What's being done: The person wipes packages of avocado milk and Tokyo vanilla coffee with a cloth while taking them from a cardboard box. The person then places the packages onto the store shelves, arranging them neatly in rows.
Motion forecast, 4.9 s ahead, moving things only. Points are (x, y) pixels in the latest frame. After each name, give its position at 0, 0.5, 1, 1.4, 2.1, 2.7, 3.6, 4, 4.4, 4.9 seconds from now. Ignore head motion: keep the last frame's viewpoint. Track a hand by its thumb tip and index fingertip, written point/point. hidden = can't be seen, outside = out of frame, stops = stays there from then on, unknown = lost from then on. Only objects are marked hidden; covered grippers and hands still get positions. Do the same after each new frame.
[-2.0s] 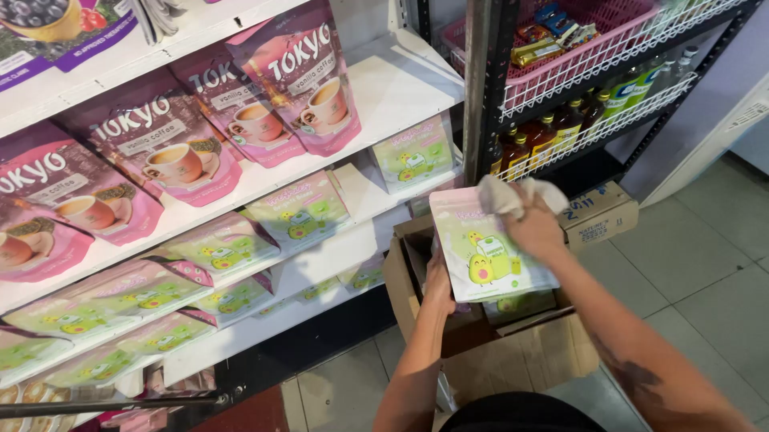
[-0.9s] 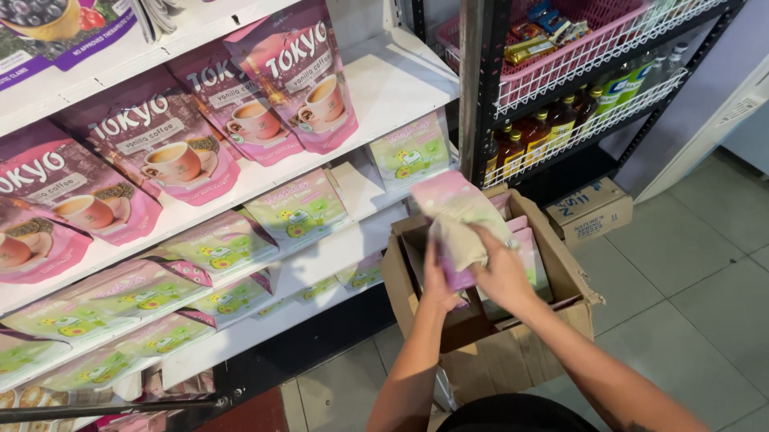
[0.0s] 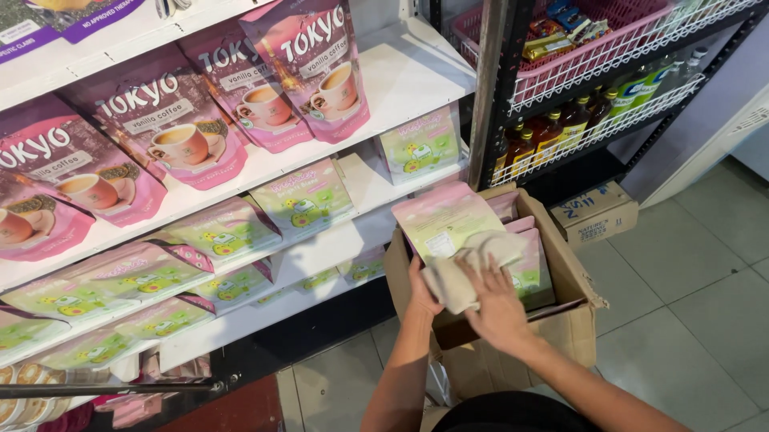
beige wiping cloth: (471, 266) (515, 191) (512, 265) (507, 260) (557, 230) (565, 207) (560, 238) (594, 186) (457, 275) (480, 224)
pink and green avocado milk pouch: (457, 238) (505, 254) (485, 300) (487, 314) stops
pink and green avocado milk pouch: (529, 270) (529, 270) (529, 270) (529, 270) (532, 179) (577, 84) (593, 228) (524, 271) (496, 282) (436, 288)
left hand: (418, 250)/(449, 244) (507, 257)/(505, 227) (480, 298)/(489, 288) (449, 287)/(456, 287) (476, 250)/(477, 248) (499, 211)/(495, 197) (422, 214)/(461, 216) (435, 239)/(463, 241) (444, 246)/(469, 248) (434, 246)/(454, 242)
right hand: (467, 298)/(470, 251) (501, 199)/(491, 215) (503, 275)/(505, 260) (500, 268)/(506, 257) (541, 244)/(550, 231) (556, 223)/(561, 207) (538, 239)/(540, 232) (577, 184)/(562, 181) (452, 320)/(461, 240) (484, 236)/(493, 208)

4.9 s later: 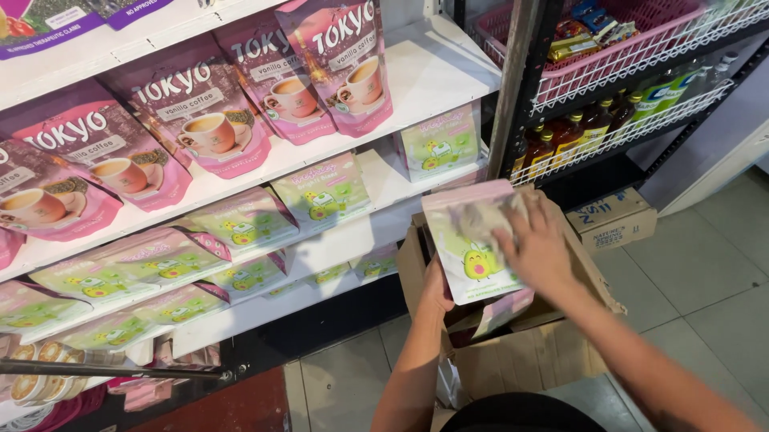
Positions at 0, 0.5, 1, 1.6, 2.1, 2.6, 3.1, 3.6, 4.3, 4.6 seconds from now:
beige wiping cloth: (493, 222) (484, 210) (463, 244) (565, 239) (489, 227) (474, 216) (503, 196) (476, 227) (566, 234) (590, 217)
pink and green avocado milk pouch: (478, 242) (496, 256) (503, 249) (502, 227) (479, 218) (496, 248) (494, 251) (465, 248) (466, 269) (461, 265)
left hand: (445, 243)/(465, 241) (459, 245)/(476, 248) (455, 252)/(463, 246) (453, 224)/(463, 219) (466, 228)/(485, 227) (450, 242)/(478, 239) (441, 247)/(483, 243) (444, 254)/(464, 253) (445, 258)/(426, 234) (503, 237)/(499, 210)
right hand: (496, 234)/(505, 206) (482, 223)/(502, 197) (466, 262)/(475, 231) (551, 238)/(534, 239) (485, 259)/(500, 238) (474, 224)/(487, 197) (496, 208)/(515, 189) (471, 254)/(479, 222) (568, 225)/(566, 229) (596, 214)/(588, 211)

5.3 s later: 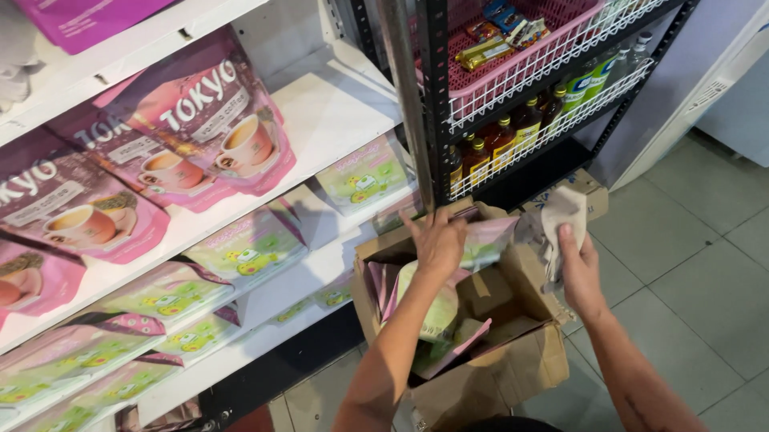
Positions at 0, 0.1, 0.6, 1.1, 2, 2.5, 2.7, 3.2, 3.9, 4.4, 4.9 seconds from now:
beige wiping cloth: (561, 226) (561, 213) (526, 254) (513, 273) (440, 267) (434, 271) (471, 252) (511, 277) (437, 278) (451, 284) (454, 304)
pink and green avocado milk pouch: (483, 244) (477, 245) (455, 302) (445, 300) (425, 292) (484, 305) (452, 303) (459, 298) (436, 302) (467, 308) (472, 296)
left hand: (463, 230)/(462, 234) (460, 220)/(460, 224) (440, 239)/(439, 229) (397, 301)/(431, 298) (396, 304)/(413, 293) (424, 305)/(444, 296) (405, 304)/(421, 294) (406, 306)/(418, 301) (393, 313)/(421, 299) (432, 317)/(454, 310) (442, 317)/(448, 308)
right hand: (567, 229)/(557, 220) (571, 217)/(558, 206) (499, 243)/(506, 217) (487, 259)/(482, 257) (436, 290)/(444, 253) (410, 310)/(414, 272) (474, 268)/(482, 249) (501, 284)/(498, 274) (444, 293)/(449, 254) (424, 299)/(431, 266) (442, 313)/(449, 282)

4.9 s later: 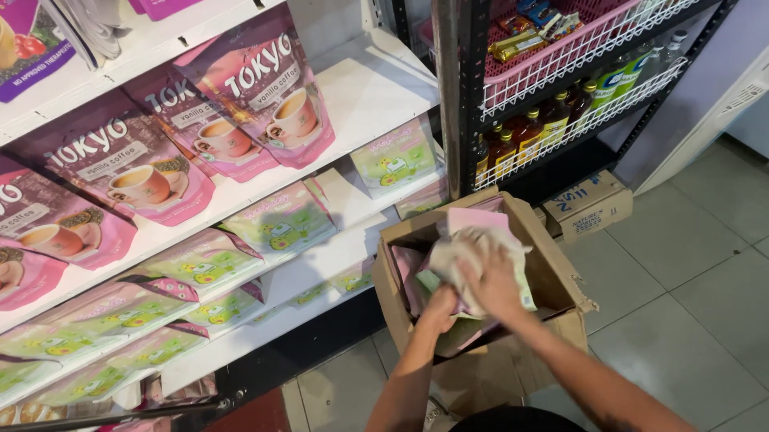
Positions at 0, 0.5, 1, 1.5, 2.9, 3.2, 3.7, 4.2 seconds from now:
beige wiping cloth: (471, 256) (495, 226) (486, 248) (490, 238) (494, 249) (434, 262) (438, 292) (495, 234)
pink and green avocado milk pouch: hidden hidden (457, 213) (459, 204) (449, 249) (478, 262) (463, 261) (465, 272)
left hand: (457, 277)/(463, 271) (476, 266)/(479, 258) (433, 221)/(430, 219) (441, 212)/(435, 208) (422, 264)/(452, 261) (432, 274)/(454, 275) (424, 270)/(443, 266) (413, 270)/(437, 263)
right hand: (460, 263)/(467, 236) (503, 213)/(509, 215) (490, 237)/(496, 240) (495, 228)/(501, 232) (489, 259)/(505, 250) (418, 282)/(419, 245) (400, 323)/(402, 287) (501, 234)/(488, 230)

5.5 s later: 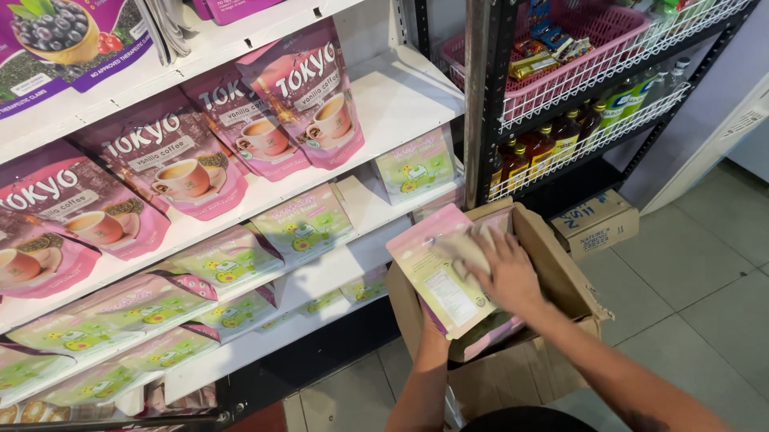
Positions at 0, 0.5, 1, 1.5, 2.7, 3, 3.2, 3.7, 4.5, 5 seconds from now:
beige wiping cloth: (471, 248) (453, 246) (501, 258) (541, 267) (575, 212) (499, 307) (504, 314) (512, 309) (417, 318) (435, 322)
pink and green avocado milk pouch: (445, 271) (470, 287) (460, 298) (492, 320) stops
pink and green avocado milk pouch: (495, 222) (495, 222) (495, 222) (483, 222) (518, 196) (478, 225) (461, 249) (443, 293) (472, 283) (471, 283)
left hand: (421, 272)/(443, 258) (430, 268)/(447, 260) (449, 272)/(434, 274) (467, 240)/(461, 231) (477, 170)/(470, 168) (418, 169)/(419, 172) (386, 209)/(424, 200) (386, 291)/(424, 270) (421, 288)/(448, 279) (426, 287)/(445, 280)
right hand: (468, 268)/(475, 231) (437, 264)/(442, 233) (474, 282)/(461, 291) (546, 255)/(539, 255) (586, 197)/(546, 198) (544, 241)/(511, 241) (528, 259)/(499, 260) (517, 265)/(494, 280) (424, 322)/(417, 288) (434, 331)/(427, 297)

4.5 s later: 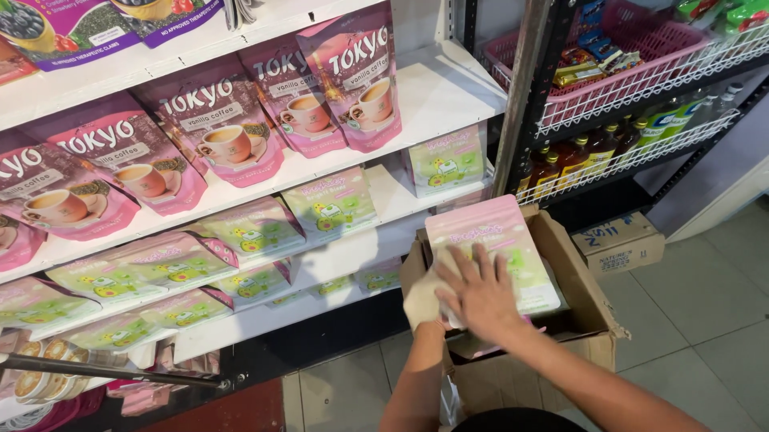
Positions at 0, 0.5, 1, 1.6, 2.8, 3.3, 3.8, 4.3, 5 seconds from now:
beige wiping cloth: (435, 292) (451, 298) (496, 264) (556, 277) (480, 253) (445, 259) (567, 319) stops
pink and green avocado milk pouch: (502, 311) (502, 311) (502, 311) (502, 311) (502, 311) (502, 311) (502, 311) (502, 311) (499, 281)
pink and green avocado milk pouch: (495, 260) (492, 263) (480, 270) (494, 261) (458, 268) (483, 284) (446, 277) (485, 271) (447, 320)
left hand: (438, 268)/(466, 263) (442, 269)/(461, 266) (449, 267)/(475, 267) (451, 260)/(478, 260) (447, 270)/(476, 260) (441, 288)/(467, 280) (426, 269)/(462, 262) (455, 296)/(456, 280) (413, 339)/(429, 329)
right hand: (441, 296)/(438, 263) (449, 306)/(447, 273) (495, 278)/(503, 252) (553, 262)/(532, 270) (484, 257)/(494, 230) (437, 265)/(440, 234) (487, 294)/(512, 261) (507, 285)/(505, 279) (507, 297)/(529, 289)

